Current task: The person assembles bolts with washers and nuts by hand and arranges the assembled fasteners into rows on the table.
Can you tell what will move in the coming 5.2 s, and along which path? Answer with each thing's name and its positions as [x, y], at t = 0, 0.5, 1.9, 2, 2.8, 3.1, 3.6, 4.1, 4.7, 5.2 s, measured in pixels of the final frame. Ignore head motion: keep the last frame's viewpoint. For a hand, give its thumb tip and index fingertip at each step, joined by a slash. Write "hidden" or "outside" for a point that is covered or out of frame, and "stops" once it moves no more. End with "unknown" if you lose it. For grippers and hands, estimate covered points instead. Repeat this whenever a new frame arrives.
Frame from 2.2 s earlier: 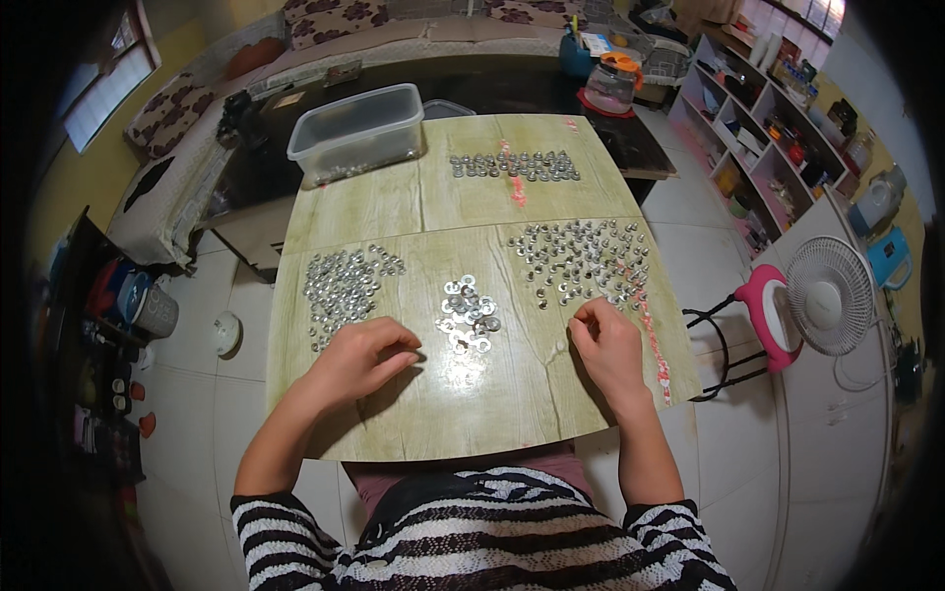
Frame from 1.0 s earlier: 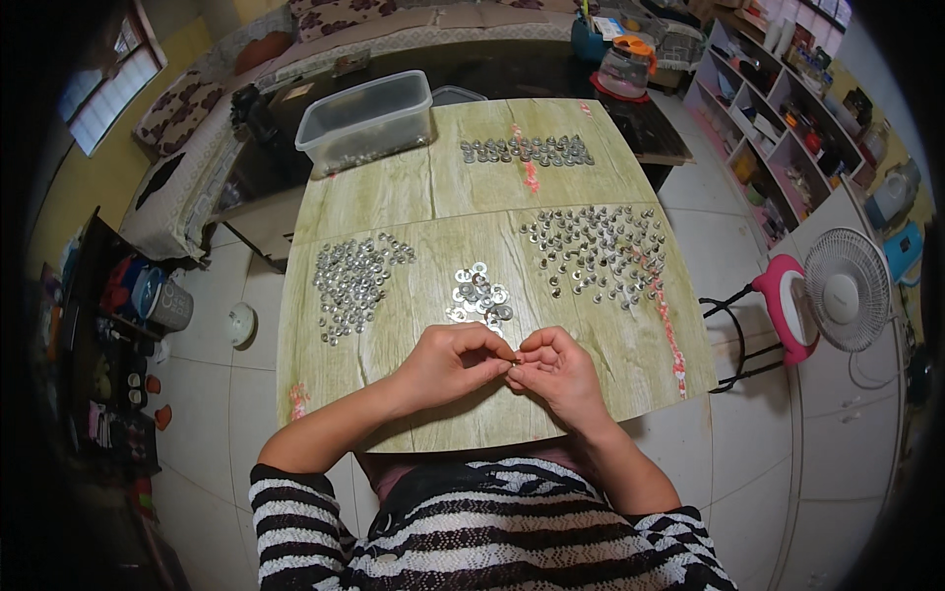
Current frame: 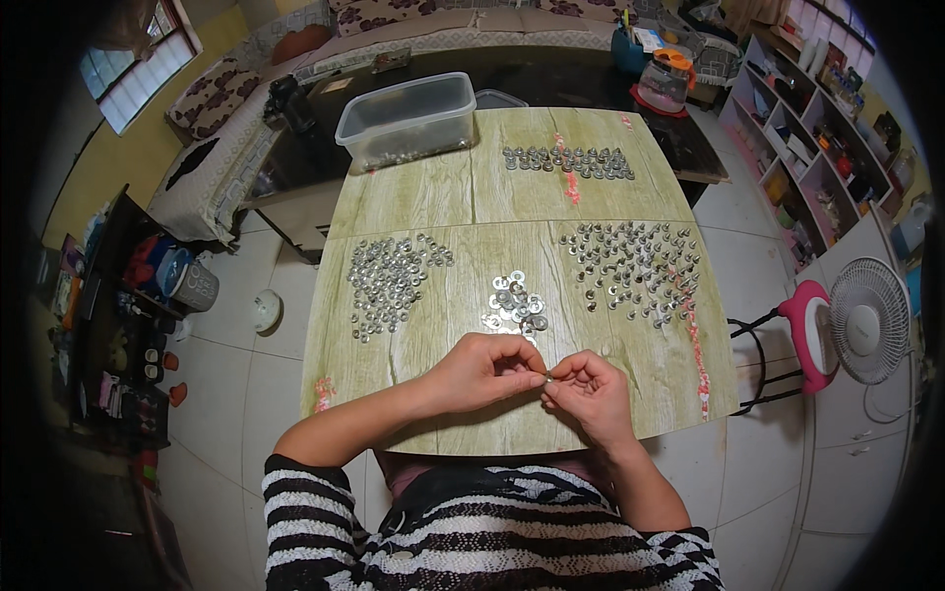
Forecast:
small steel nut: hidden [441, 257] [554, 373] stops
left hand: [535, 380]/[536, 372] [445, 266]/[450, 252] [541, 377]/[548, 364] [541, 375]/[547, 362] [537, 383]/[542, 375] [543, 378]/[550, 362] [545, 377]/[552, 359] [542, 385]/[551, 365] stops

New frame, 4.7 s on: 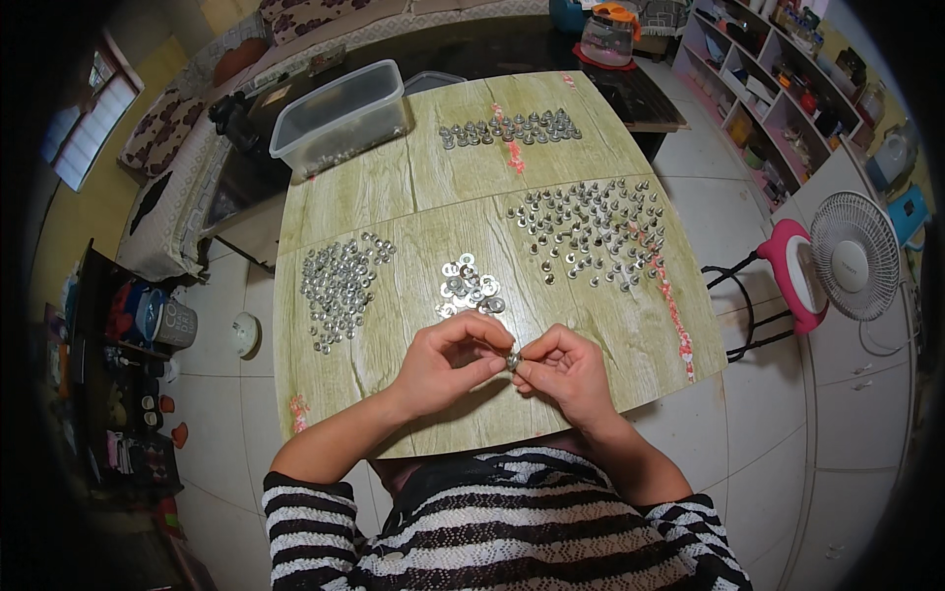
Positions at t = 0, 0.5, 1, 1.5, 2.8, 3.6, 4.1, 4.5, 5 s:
small steel bolt: [514, 361] [514, 362] [514, 360] [512, 357] [517, 140] stops
flat steel washer: [512, 361] [512, 360] [512, 360] [512, 357] [516, 142] stops
small steel nut: [509, 361] [509, 360] [510, 360] [510, 357] [517, 140] stops
left hand: [501, 362]/[508, 344] [501, 369]/[505, 345] [504, 367]/[506, 343] [502, 363]/[503, 345] [511, 147]/[511, 137] [507, 145]/[514, 134] [486, 189]/[490, 175] [446, 316]/[447, 301] [426, 339]/[423, 326]
right hand: [521, 364]/[528, 358] [521, 361]/[522, 353] [524, 360]/[524, 353] [523, 357]/[520, 351] [515, 376]/[511, 382] [508, 388]/[508, 388] [511, 380]/[509, 383] [514, 374]/[512, 377] [605, 288]/[608, 275]

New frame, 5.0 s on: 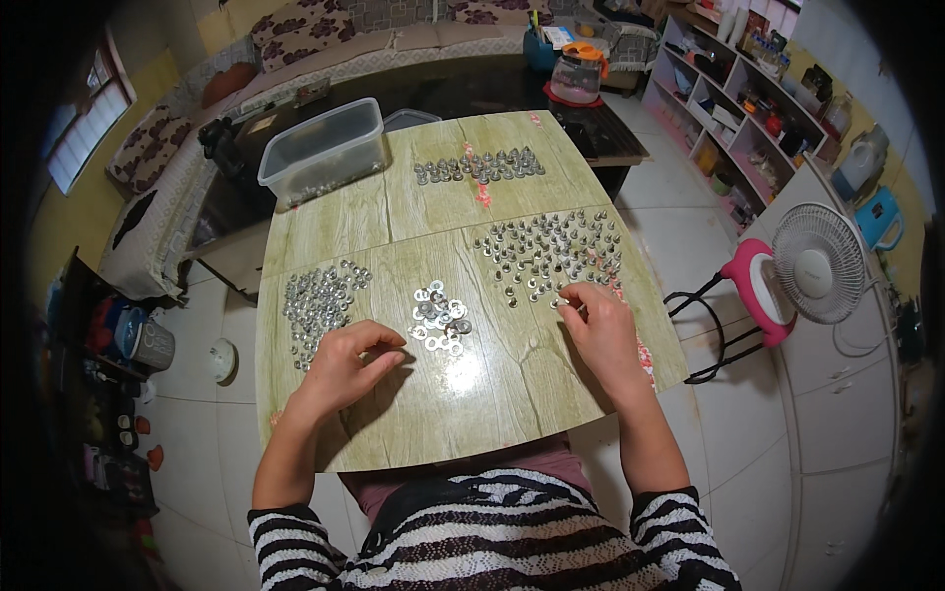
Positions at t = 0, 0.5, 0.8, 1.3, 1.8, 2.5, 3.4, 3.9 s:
small steel bolt: [557, 303] [555, 298] [522, 340] [494, 378] [470, 371] [476, 368] [478, 379] [476, 379]
flat steel washer: hidden hidden hidden [423, 330] [458, 359] [474, 369] [480, 379] [478, 379]
left hand: [398, 357]/[396, 346] [399, 358]/[397, 348] [402, 348]/[401, 335] [419, 336]/[418, 323] [447, 361]/[444, 358] [463, 373]/[465, 364] [369, 336]/[365, 319] [346, 325]/[341, 315]
right hand: [565, 309]/[568, 298] [560, 302]/[561, 296] [532, 335]/[534, 331] [501, 384]/[501, 375] [475, 381]/[473, 366] [481, 371]/[484, 362] [486, 376]/[482, 369] [486, 378]/[482, 371]

